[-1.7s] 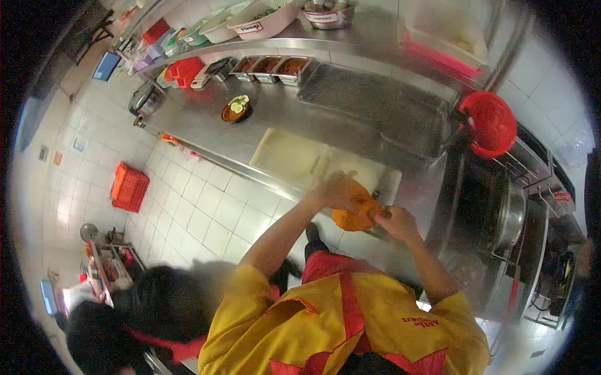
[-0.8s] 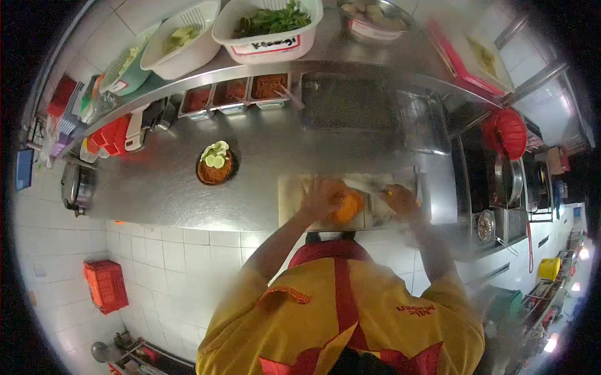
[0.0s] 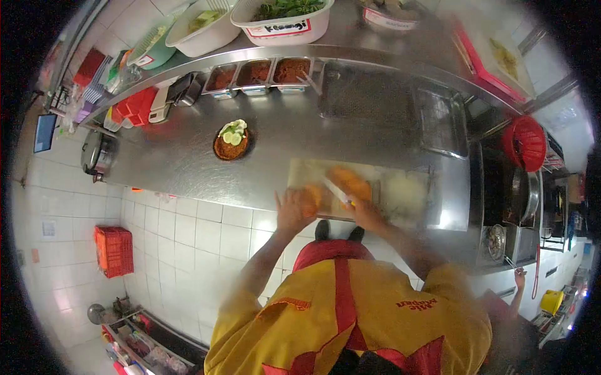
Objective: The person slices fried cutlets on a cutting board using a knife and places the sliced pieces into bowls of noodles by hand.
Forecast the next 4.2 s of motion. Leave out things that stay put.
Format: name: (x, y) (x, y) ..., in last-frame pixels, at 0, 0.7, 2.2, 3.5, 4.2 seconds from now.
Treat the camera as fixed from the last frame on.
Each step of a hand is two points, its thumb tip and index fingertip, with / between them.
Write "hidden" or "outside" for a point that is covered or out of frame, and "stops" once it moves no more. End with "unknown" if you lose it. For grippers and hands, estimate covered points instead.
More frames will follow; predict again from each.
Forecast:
long kitchen knife with orange handle: (340, 193) (340, 194) (336, 218) (341, 210) (338, 203)
left hand: (316, 214)/(302, 189) (318, 204)/(314, 175) (313, 201)/(311, 175) (313, 202)/(311, 179) (313, 205)/(313, 181)
right hand: (348, 204)/(349, 198) (339, 214)/(346, 213) (338, 235)/(342, 239) (348, 237)/(351, 223) (344, 228)/(350, 214)

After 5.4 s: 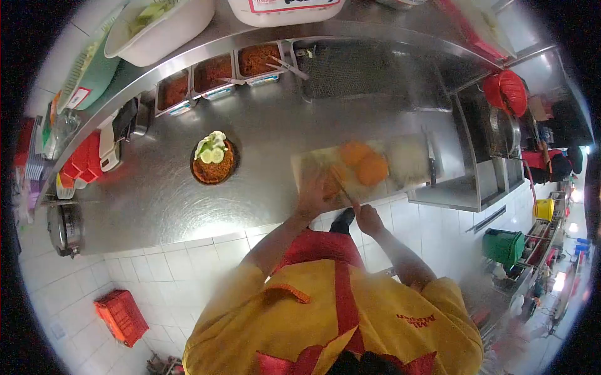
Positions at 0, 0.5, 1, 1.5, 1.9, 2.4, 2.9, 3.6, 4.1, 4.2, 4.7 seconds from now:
long kitchen knife with orange handle: (346, 191) (352, 202) (356, 202) (347, 189) (346, 190) (360, 205) (338, 190) (335, 188) (355, 217) (359, 224) (358, 213)
right hand: (356, 214)/(356, 197) (367, 225)/(362, 214) (368, 219)/(372, 234) (357, 205)/(357, 207) (356, 211)/(355, 199) (375, 230)/(375, 227) (349, 206)/(350, 208) (342, 204)/(342, 195) (367, 243)/(365, 228) (374, 246)/(373, 228) (361, 228)/(363, 227)

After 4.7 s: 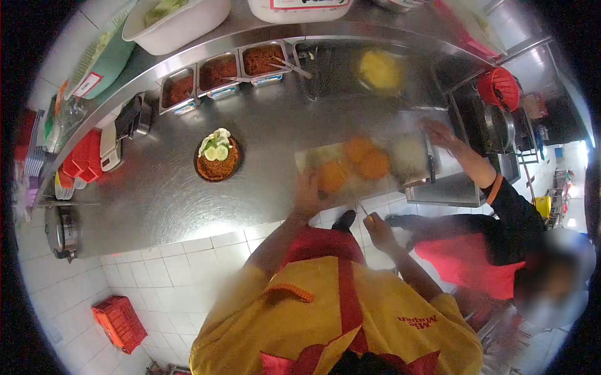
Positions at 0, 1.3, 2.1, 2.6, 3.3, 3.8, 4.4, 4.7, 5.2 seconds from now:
long kitchen knife with orange handle: (362, 207) (342, 189) (349, 200) (360, 214) (342, 191) (340, 194) (338, 195) (362, 219) (353, 205)
right hand: (366, 221)/(367, 220) (357, 203)/(360, 211) (364, 219)/(361, 207) (378, 239)/(375, 229) (359, 213)/(358, 205) (354, 217)/(352, 201) (353, 217)/(348, 199) (379, 239)/(375, 225) (363, 222)/(369, 225)

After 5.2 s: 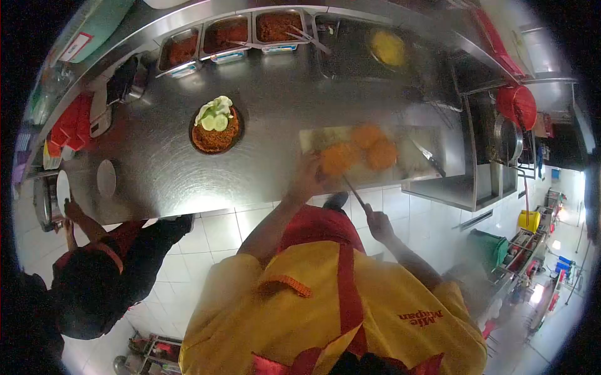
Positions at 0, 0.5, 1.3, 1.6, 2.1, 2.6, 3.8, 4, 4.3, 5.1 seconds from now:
long kitchen knife with orange handle: (355, 193) (339, 177) (348, 187) (341, 178) (357, 206) (380, 203) (412, 193) (413, 184) (403, 164) (385, 166)
orange breaded fried cutlet: (381, 155) (381, 155) (381, 155) (381, 155) (381, 155) (381, 155) (385, 155) (386, 163) (380, 172) (372, 172)
left hand: (330, 178)/(323, 161) (328, 176)/(321, 160) (329, 177)/(321, 161) (327, 178)/(322, 161) (329, 176)/(322, 160) (364, 181)/(354, 148) (390, 172)/(398, 148) (392, 180)/(399, 157) (388, 191)/(395, 164) (364, 166)/(353, 145)
right hand: (364, 212)/(368, 216) (350, 201)/(349, 182) (359, 208)/(361, 210) (350, 201)/(347, 180) (371, 230)/(368, 216) (390, 221)/(388, 235) (419, 208)/(416, 220) (423, 201)/(420, 210) (417, 181)/(415, 177) (405, 184)/(400, 173)

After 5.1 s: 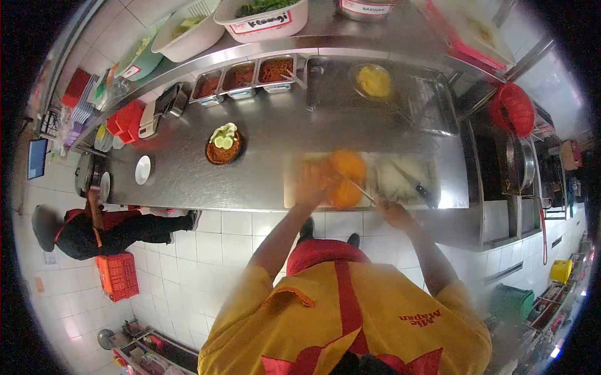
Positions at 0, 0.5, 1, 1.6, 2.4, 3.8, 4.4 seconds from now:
long kitchen knife with orange handle: (361, 190) (357, 189) (348, 183) (369, 186) (359, 206) (361, 211) (352, 205)
orange breaded fried cutlet: (317, 174) (313, 172) (301, 166) stops
orange breaded fried cutlet: (345, 193) (345, 193) (345, 193) (345, 190) (333, 195) stops
left hand: (332, 186)/(321, 165) (334, 182)/(324, 160) (320, 172)/(311, 155) (347, 200)/(339, 173) (344, 204)/(334, 182) (345, 206)/(337, 184) (338, 205)/(328, 183)
right hand: (382, 210)/(377, 198) (376, 210)/(377, 204) (365, 202)/(360, 188) (379, 208)/(380, 200) (370, 228)/(371, 222) (372, 232)/(369, 218) (365, 232)/(363, 216)

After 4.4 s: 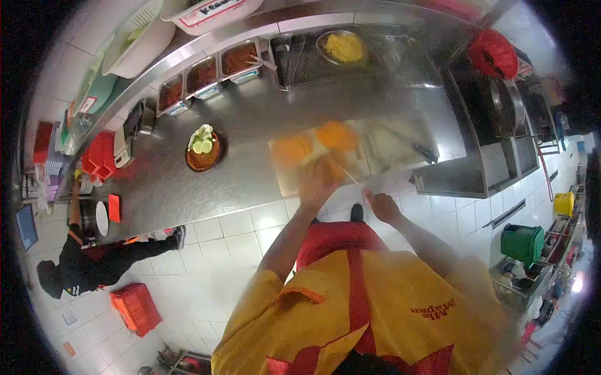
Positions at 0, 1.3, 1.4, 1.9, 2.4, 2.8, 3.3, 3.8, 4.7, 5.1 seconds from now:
right hand: (371, 202)/(366, 187) (366, 198)/(359, 182) (373, 202)/(368, 184) (373, 201)/(373, 195) (366, 194)/(373, 202) (366, 200)/(367, 195) (363, 200)/(359, 184) (381, 210)/(373, 195) (363, 200)/(364, 194) (368, 205)/(359, 188)

